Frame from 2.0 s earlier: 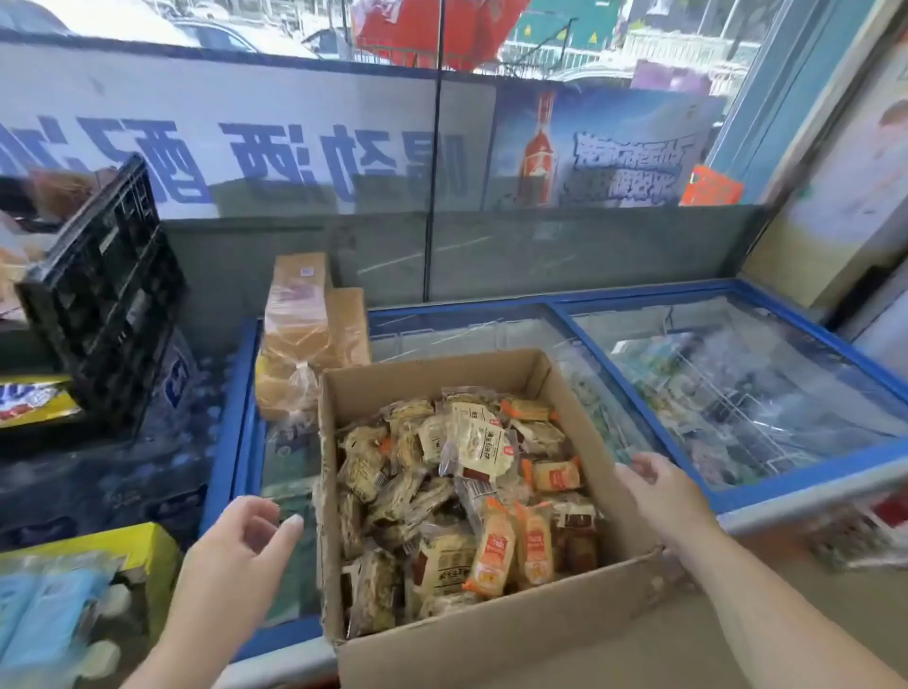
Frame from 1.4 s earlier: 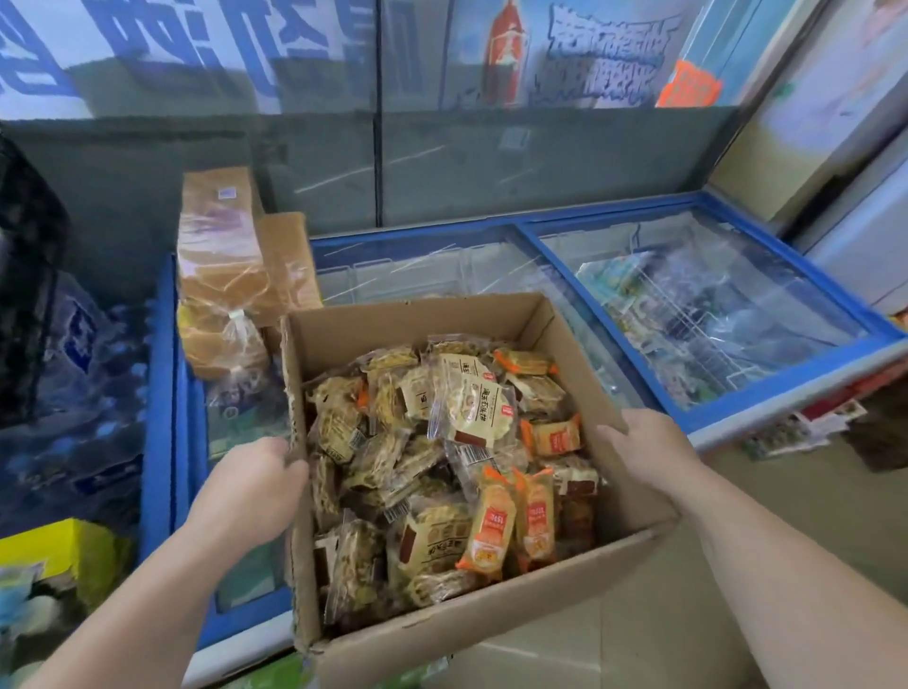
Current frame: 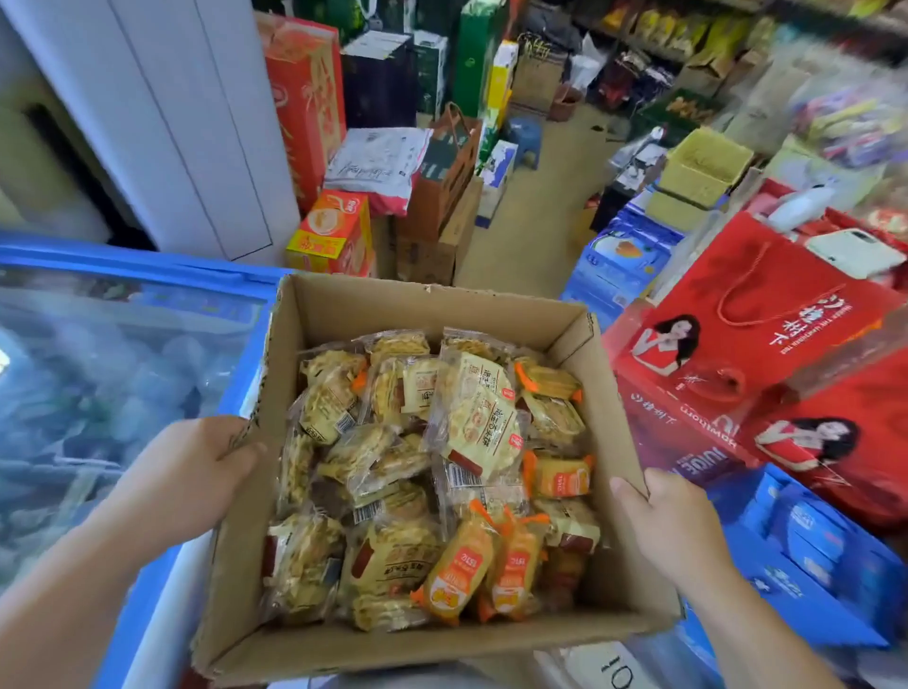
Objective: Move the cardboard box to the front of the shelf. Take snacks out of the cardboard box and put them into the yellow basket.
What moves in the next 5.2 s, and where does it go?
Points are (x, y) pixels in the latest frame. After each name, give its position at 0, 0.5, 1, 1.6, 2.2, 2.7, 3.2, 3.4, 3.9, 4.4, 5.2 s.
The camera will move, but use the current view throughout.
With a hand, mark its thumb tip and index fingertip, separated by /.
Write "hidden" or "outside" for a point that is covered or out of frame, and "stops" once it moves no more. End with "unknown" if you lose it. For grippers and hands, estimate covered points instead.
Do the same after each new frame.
cardboard box of snacks: (437, 476) (478, 256) (515, 159) (580, 99) (660, 95) (693, 121) (707, 138) stops
pair of orange snack packs: (487, 567) (487, 567) (487, 567) (487, 567) (487, 567) (487, 567) (487, 567) (487, 567) (686, 118) (713, 93) (720, 86)
pair of orange snack packs: (559, 477) (559, 477) (559, 477) (559, 477) (559, 477) (559, 477) (559, 477) (559, 477) (559, 477) (707, 119) (736, 115)
left hand: (251, 455)/(214, 479) (375, 200)/(360, 200) (446, 110)/(438, 107) (540, 47)/(532, 51) (638, 41)/(630, 37) (702, 71)/(698, 60) (739, 97)/(732, 92) (742, 95)/(737, 96) (683, 106)/(708, 115) (709, 89)/(732, 82) (720, 83)/(738, 69)
right hand: (618, 482)/(658, 516) (595, 279)/(604, 293) (604, 171)/(610, 182) (647, 109)/(649, 109) (715, 104)/(713, 107) (710, 121)/(702, 115) (701, 118)/(694, 109) (702, 117)/(693, 113) (700, 112)/(724, 112) (701, 121)/(710, 130) (719, 118)/(724, 127)

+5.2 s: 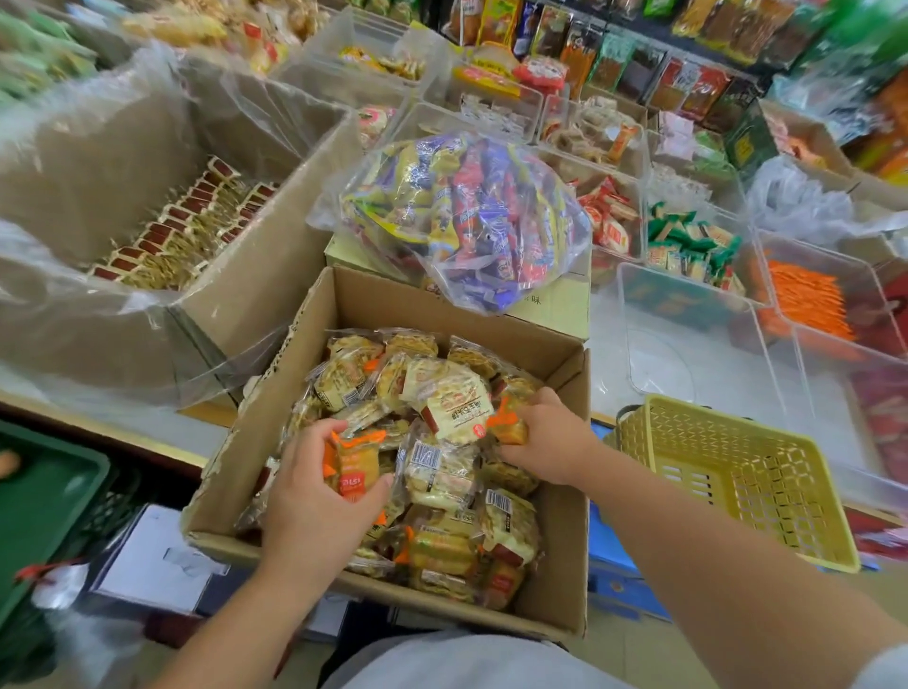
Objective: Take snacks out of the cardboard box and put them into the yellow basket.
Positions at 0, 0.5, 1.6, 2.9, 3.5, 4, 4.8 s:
pair of orange snack packs: (356, 466) (382, 445) (678, 483) (665, 487) stops
pair of orange snack packs: (512, 415) (706, 471) (743, 516) (713, 514) stops
bunch of orange snack packs: (440, 547) (440, 547) hidden (456, 538) (448, 546) (311, 472) (400, 356)
orange snack pack: (499, 582) (499, 582) hidden hidden (490, 570) (491, 571) (509, 488)
left hand: (396, 474)/(353, 424) (444, 459)/(394, 408) (700, 506)/(685, 461) (470, 559)/(459, 497) (431, 564)/(432, 543) (329, 509)/(321, 487) (410, 367)/(408, 369)
right hand: (494, 451)/(504, 433) (672, 477)/(699, 448) (786, 518)/(760, 486) (524, 567)/(523, 582) (503, 565)/(492, 543) (496, 556)/(489, 547) (511, 508)/(518, 484)

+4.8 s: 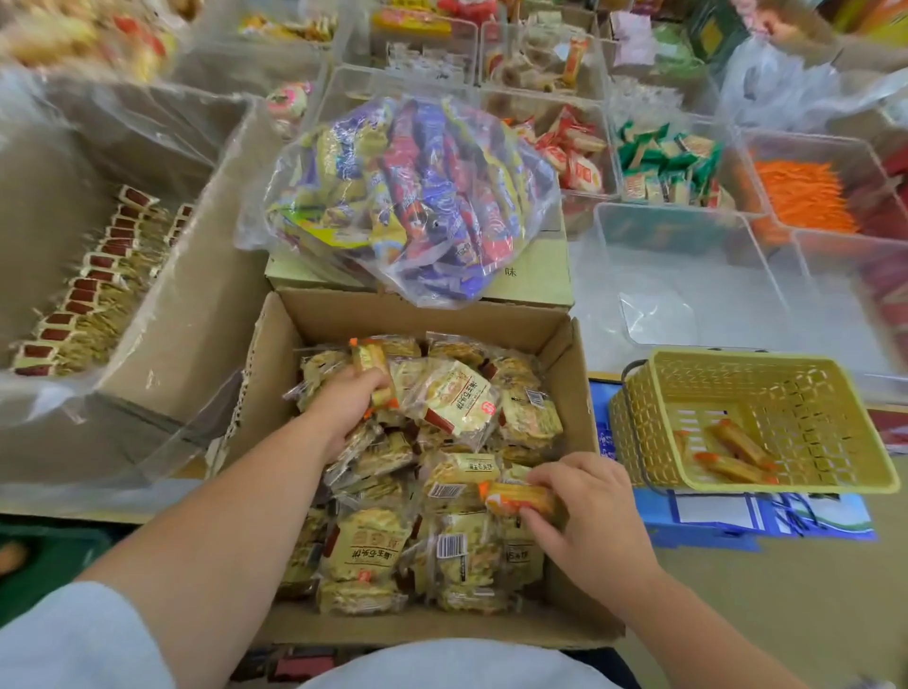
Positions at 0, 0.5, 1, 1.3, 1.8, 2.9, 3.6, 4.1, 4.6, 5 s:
bunch of orange snack packs: (373, 374) (383, 373) (399, 407) (355, 421) (466, 488) (811, 428) (788, 476) hidden hidden hidden
orange snack pack: (516, 497) (517, 497) (517, 501) (518, 505) (633, 504) (846, 457) (839, 492) hidden hidden hidden
beige cracker packs: (366, 547) (366, 547) (366, 547) (366, 547) (366, 547) (366, 547) (366, 547) (361, 544) (356, 522) (352, 504)
left hand: (389, 379)/(388, 380) (391, 378)/(400, 377) (414, 419)/(416, 408) (370, 434)/(367, 419) (434, 482)/(423, 464) (766, 446)/(715, 413) (363, 564)/(300, 501) (347, 595)/(322, 533) (341, 575)/(324, 542) (362, 512)/(319, 472)
right hand: (523, 514)/(527, 485) (522, 514)/(527, 483) (523, 512)/(529, 489) (519, 514)/(526, 493) (602, 512)/(594, 479) (799, 475)/(792, 463) (559, 552)/(535, 524) (357, 618)/(355, 487) (362, 585)/(345, 455) (344, 592)/(348, 445)

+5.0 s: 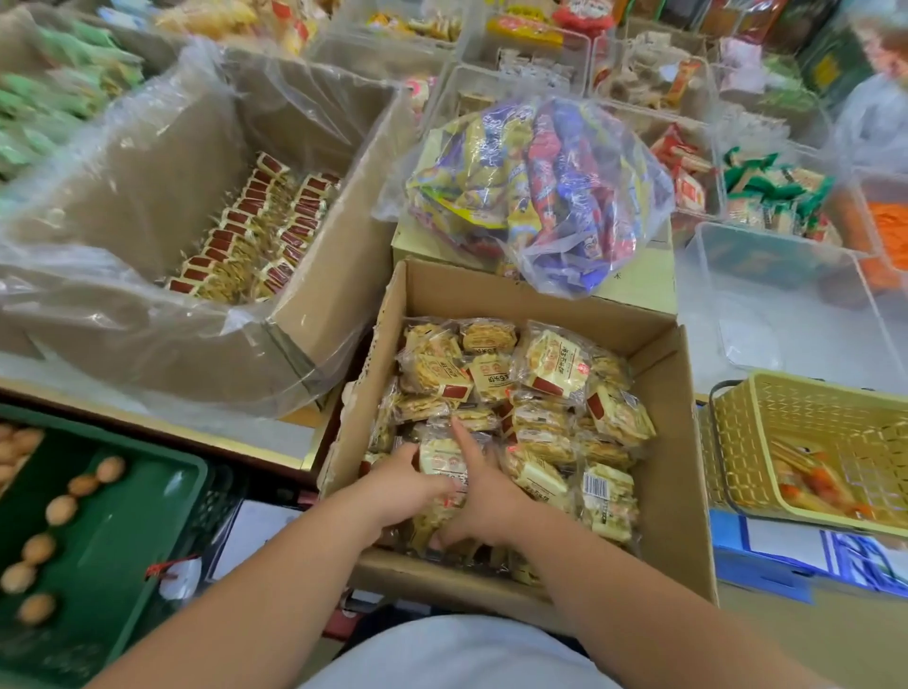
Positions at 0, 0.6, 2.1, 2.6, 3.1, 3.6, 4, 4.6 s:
beige cracker packs: (441, 469) (447, 480) (634, 373) stops
beige cracker packs: hidden hidden hidden hidden hidden hidden (537, 474) (591, 442)
beige cracker packs: hidden hidden (467, 500) (459, 508) (466, 507) (480, 508) (484, 533) (459, 492)
left hand: (461, 475)/(413, 434) (466, 443)/(450, 435) (473, 536)/(462, 461) (465, 542)/(457, 450) (481, 526)/(463, 440) (496, 503)/(465, 446) (512, 521)/(459, 465) (480, 485)/(456, 426)
right hand: (433, 546)/(451, 412) (438, 510)/(452, 412) (552, 513)/(542, 495) (513, 538)/(490, 475) (532, 541)/(497, 489) (565, 520)/(544, 481) (566, 496)/(569, 456) (614, 453)/(608, 438)

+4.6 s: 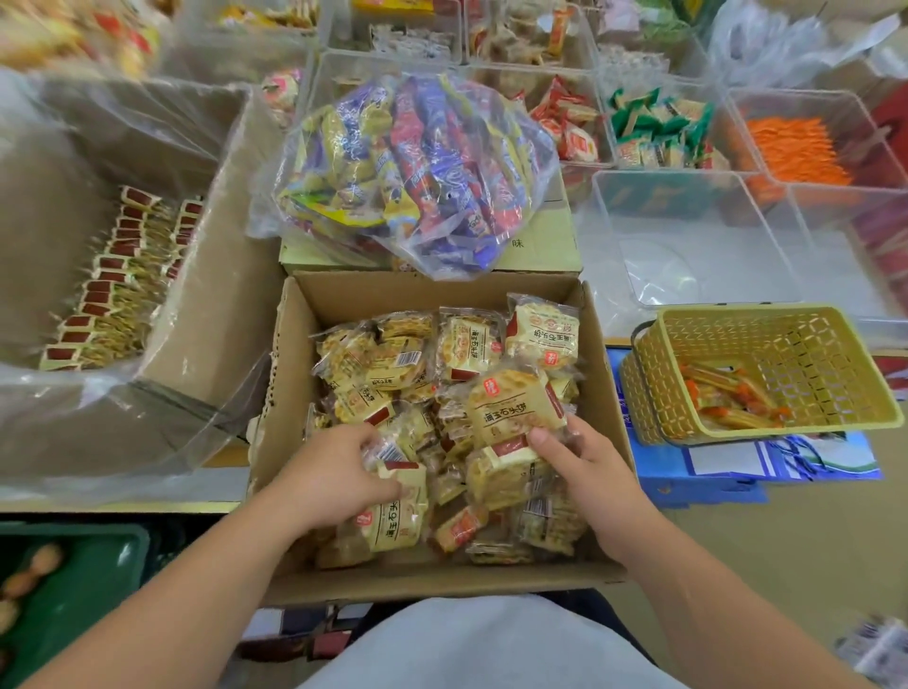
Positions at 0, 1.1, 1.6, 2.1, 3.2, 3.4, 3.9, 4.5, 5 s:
beige cracker packs: (511, 419) (355, 327) (363, 332) stops
beige cracker packs: (393, 500) (361, 458) (391, 476) (393, 450) (359, 452) stops
handful of orange snack packs: hidden (392, 516) (392, 516) (392, 516) (392, 516) (392, 516) (392, 516) (392, 516) (401, 535)
left hand: (412, 488)/(384, 432) (310, 533)/(291, 486) (385, 513)/(381, 462) (371, 478)/(380, 454) (347, 521)/(367, 503) (323, 495)/(339, 489) (339, 537)/(341, 532) (345, 553)/(341, 550) (401, 545)/(369, 552)
right hand: (529, 427)/(522, 413) (383, 325)/(426, 325) (456, 545)/(467, 522) (489, 496)/(497, 491) (493, 504)/(498, 496) (496, 504)/(493, 490) (506, 508)/(506, 505) (501, 507)/(495, 488) (499, 507)/(482, 501)

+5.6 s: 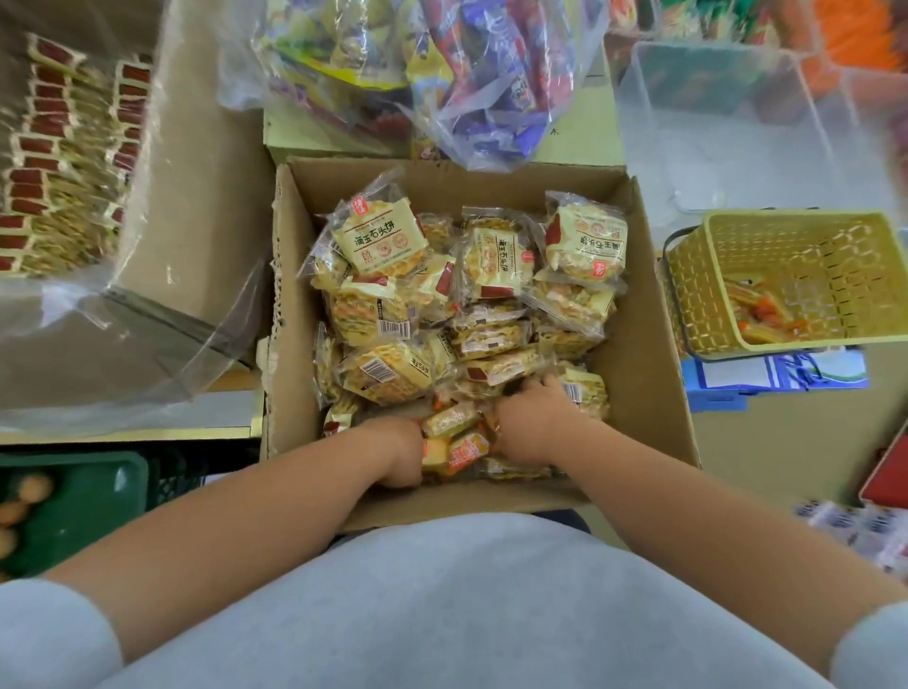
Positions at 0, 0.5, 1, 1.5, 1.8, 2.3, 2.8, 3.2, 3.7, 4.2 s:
handful of orange snack packs: (437, 452) (448, 436) (433, 436) (429, 448) (427, 445) (422, 445) (438, 417) (592, 349) (835, 337) (839, 294)
orange snack packs: hidden hidden (476, 447) (477, 448) (475, 442) (476, 443) (542, 417) (758, 350) outside (873, 296)
left hand: (415, 477)/(405, 462) (442, 466)/(425, 439) (429, 459)/(423, 414) (425, 480)/(416, 446) (430, 476)/(413, 454) (430, 483)/(417, 441) (464, 447)/(458, 405) (604, 350)/(574, 320) (817, 334)/(780, 309) (847, 290)/(786, 276)
right hand: (499, 437)/(506, 425) (479, 453)/(460, 420) (477, 468)/(459, 389) (475, 459)/(460, 372) (480, 454)/(480, 420) (478, 449)/(479, 418) (521, 406)/(513, 374) (723, 331)/(676, 327) (857, 268)/(844, 276) (828, 313)/(801, 294)

